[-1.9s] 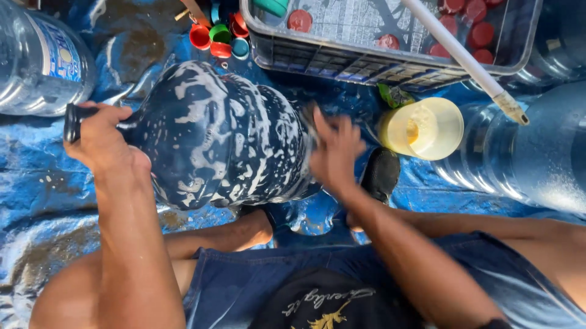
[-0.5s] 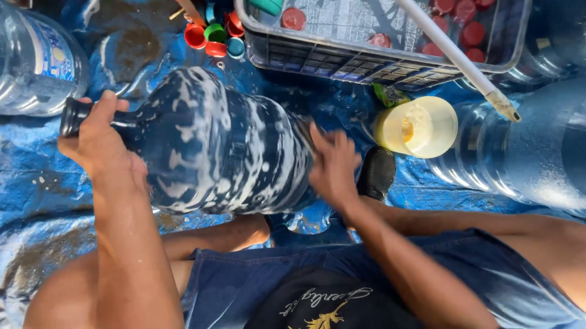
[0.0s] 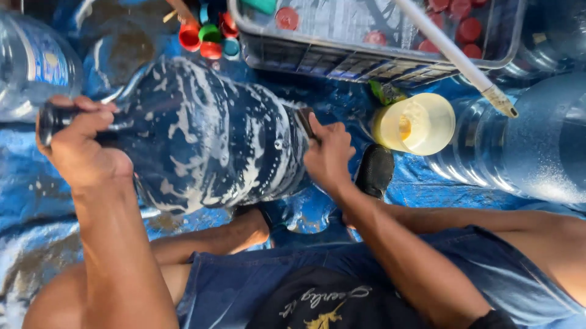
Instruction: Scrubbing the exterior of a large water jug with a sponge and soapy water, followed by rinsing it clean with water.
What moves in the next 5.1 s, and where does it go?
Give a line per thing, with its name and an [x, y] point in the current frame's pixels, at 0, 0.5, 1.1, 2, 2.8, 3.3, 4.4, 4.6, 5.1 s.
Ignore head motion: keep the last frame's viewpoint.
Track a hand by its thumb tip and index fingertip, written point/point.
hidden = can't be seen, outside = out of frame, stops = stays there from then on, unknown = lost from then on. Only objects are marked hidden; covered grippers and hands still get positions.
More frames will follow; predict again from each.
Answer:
large soapy blue water jug: [206, 135] [212, 135] [210, 131] [230, 131] [328, 144] [282, 127] [263, 101] stops
dark scrubbing brush: [308, 125] [302, 136] [314, 164] [372, 131] [436, 80] [407, 105] [373, 150] [316, 181] [381, 101]
left hand: [108, 117]/[79, 115] [109, 115]/[83, 115] [95, 115]/[75, 123] [66, 115]/[52, 119] [151, 86]/[173, 78] [324, 142]/[309, 64] [309, 101]/[291, 25] [311, 97]/[293, 22] [312, 104]/[298, 30]
right hand: [311, 148]/[306, 119] [299, 153]/[296, 127] [307, 170]/[323, 145] [375, 141]/[384, 120] [427, 85]/[443, 49] [412, 112]/[413, 108] [372, 176]/[380, 148] [345, 184]/[327, 163] [389, 133]/[368, 99]

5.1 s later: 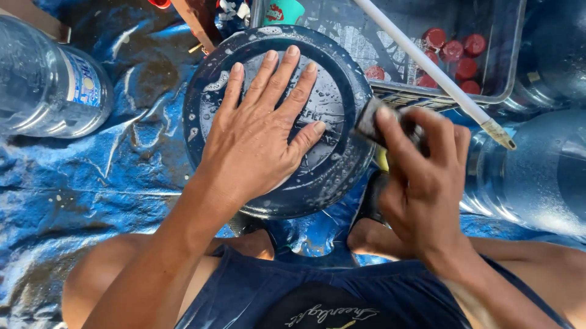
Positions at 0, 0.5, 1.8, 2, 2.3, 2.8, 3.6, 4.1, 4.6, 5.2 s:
large soapy blue water jug: [279, 122] [273, 117] [267, 121] [267, 122] [273, 125] [276, 136] [263, 121] [264, 120] [267, 123] [270, 126]
dark scrubbing brush: [385, 126] [336, 199] [365, 157] [372, 144] [321, 162] [349, 141] [335, 195] [365, 134] [300, 203] [326, 186]
left hand: [323, 126]/[313, 64] [315, 123]/[305, 60] [301, 125]/[304, 68] [302, 128]/[307, 72] [306, 133]/[321, 83] [307, 138]/[319, 87] [301, 124]/[307, 71] [304, 124]/[314, 74] [301, 127]/[321, 87] [308, 133]/[311, 71]
right hand: [393, 155]/[373, 124] [356, 201]/[367, 188] [360, 177]/[381, 155] [364, 169]/[382, 147] [358, 178]/[331, 158] [380, 161]/[352, 137] [345, 196]/[354, 186] [363, 166]/[372, 143] [338, 213]/[308, 190] [358, 197]/[347, 172]

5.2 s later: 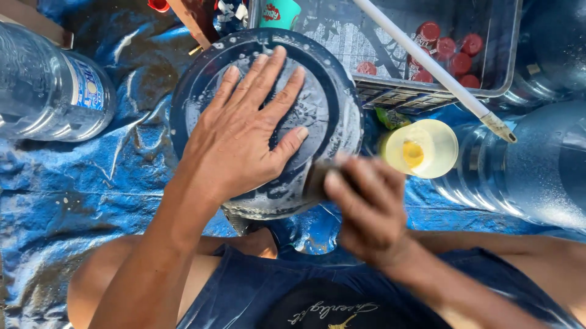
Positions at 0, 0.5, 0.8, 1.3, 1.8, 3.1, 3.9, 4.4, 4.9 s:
large soapy blue water jug: [266, 123] [265, 121] [262, 117] [257, 113] [258, 116] [264, 117] [258, 119] stops
dark scrubbing brush: [322, 180] [367, 149] [363, 151] [313, 190] [343, 177] [297, 180] [331, 169] [362, 112] [328, 183]
left hand: [303, 129]/[305, 68] [302, 122]/[299, 66] [300, 117]/[292, 62] [295, 109]/[288, 56] [294, 117]/[296, 66] [297, 119]/[312, 83] [292, 117]/[299, 69] [293, 119]/[289, 61] [291, 118]/[295, 68]
right hand: [354, 191]/[343, 166] [356, 177]/[373, 160] [352, 178]/[372, 163] [325, 201]/[332, 188] [340, 189]/[353, 174] [331, 195]/[299, 164] [349, 187]/[341, 163] [361, 139]/[376, 111] [340, 186]/[351, 172]

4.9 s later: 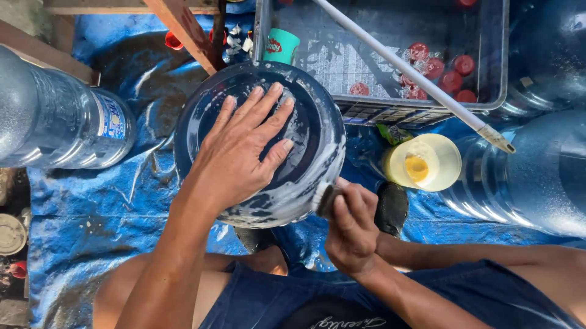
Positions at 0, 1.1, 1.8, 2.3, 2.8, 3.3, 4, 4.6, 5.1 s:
large soapy blue water jug: [260, 144] [268, 151] [262, 144] [254, 143] [261, 150] [253, 143] [250, 145] [255, 153] [261, 159]
dark scrubbing brush: [327, 200] [338, 132] [355, 158] [320, 183] [338, 125] [310, 190] [312, 202] [313, 177] [334, 146]
left hand: [290, 143]/[293, 99] [297, 156]/[301, 112] [292, 151]/[288, 99] [291, 152]/[294, 106] [300, 158]/[307, 117] [292, 145]/[297, 107] [282, 151]/[299, 118] [288, 169]/[300, 123] [294, 177]/[304, 129]
right hand: [339, 203]/[347, 189] [357, 190]/[329, 139] [349, 188]/[363, 167] [345, 198]/[339, 178] [367, 155]/[332, 131] [337, 201]/[328, 182] [336, 206]/[334, 192] [355, 183]/[324, 166] [358, 207]/[336, 147]

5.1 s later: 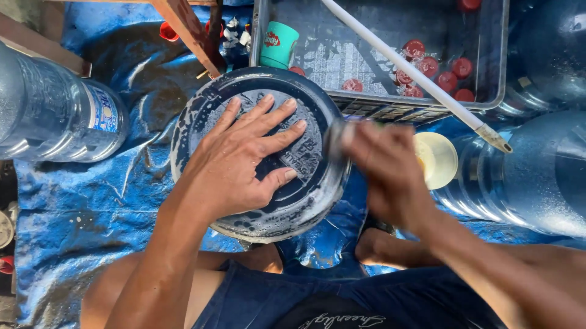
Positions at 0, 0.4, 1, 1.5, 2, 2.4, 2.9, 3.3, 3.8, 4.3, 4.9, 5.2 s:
large soapy blue water jug: [261, 154] [266, 158] [251, 152] [247, 152] [249, 148] [263, 158] [244, 152] [248, 158] [252, 166] [254, 168] [260, 167] [243, 161]
dark scrubbing brush: [337, 142] [347, 122] [319, 215] [345, 162] [331, 167] [345, 125] [321, 206] [335, 191] [332, 138] [214, 104] [200, 201] [254, 120]
left hand: [294, 173]/[306, 124] [299, 181]/[315, 133] [282, 165]/[299, 122] [286, 174]/[302, 120] [285, 163]/[310, 136] [293, 183]/[306, 126] [273, 171]/[288, 117] [285, 185]/[303, 137] [299, 197]/[316, 153] [301, 182]/[297, 158] [292, 235]/[290, 227] [270, 222]/[275, 206]
right hand: [361, 205]/[339, 142] [368, 142]/[353, 117] [329, 220]/[334, 207] [342, 188]/[355, 167] [351, 193]/[334, 174] [373, 158]/[339, 130] [331, 209]/[343, 191] [341, 202]/[346, 185] [345, 154]/[342, 121] [266, 105]/[203, 100] [258, 184]/[193, 171] [313, 136]/[257, 114]

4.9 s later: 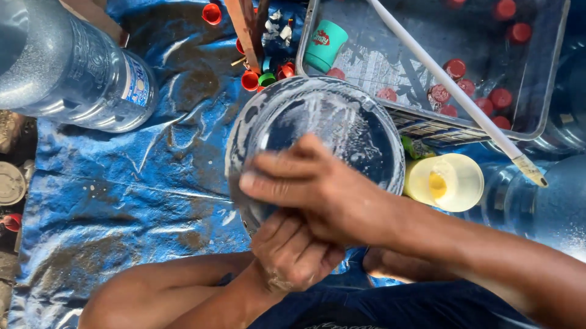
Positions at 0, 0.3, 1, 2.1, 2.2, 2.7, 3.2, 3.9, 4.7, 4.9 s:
large soapy blue water jug: [315, 163] [301, 154] [321, 170] [310, 164] [304, 161] [319, 157] [321, 170] [317, 174] [303, 155] [301, 152]
dark scrubbing brush: [252, 187] [314, 115] [456, 162] hidden hidden hidden hidden hidden hidden hidden
teal plastic mug: [325, 45] [325, 45] [325, 45] [325, 45] [325, 45] [362, 54] [395, 56] [429, 118] [419, 131] [426, 119]
left hand: [343, 236]/[335, 227] [322, 219]/[324, 204] [294, 196]/[279, 205] [257, 149]/[240, 98] [251, 147]/[232, 100] [270, 151]/[252, 106] [274, 159]/[255, 106] [262, 158]/[242, 108] [245, 143]/[224, 100] [244, 141]/[223, 100]
right hand: [308, 179]/[254, 156] [369, 139]/[321, 109] [465, 177]/[446, 159] [369, 40]/[375, 43] [332, 39]/[360, 35] [366, 78]/[361, 50] [386, 82]/[391, 44] [412, 140]/[426, 83] [397, 140]/[392, 112] [387, 124]/[388, 108]

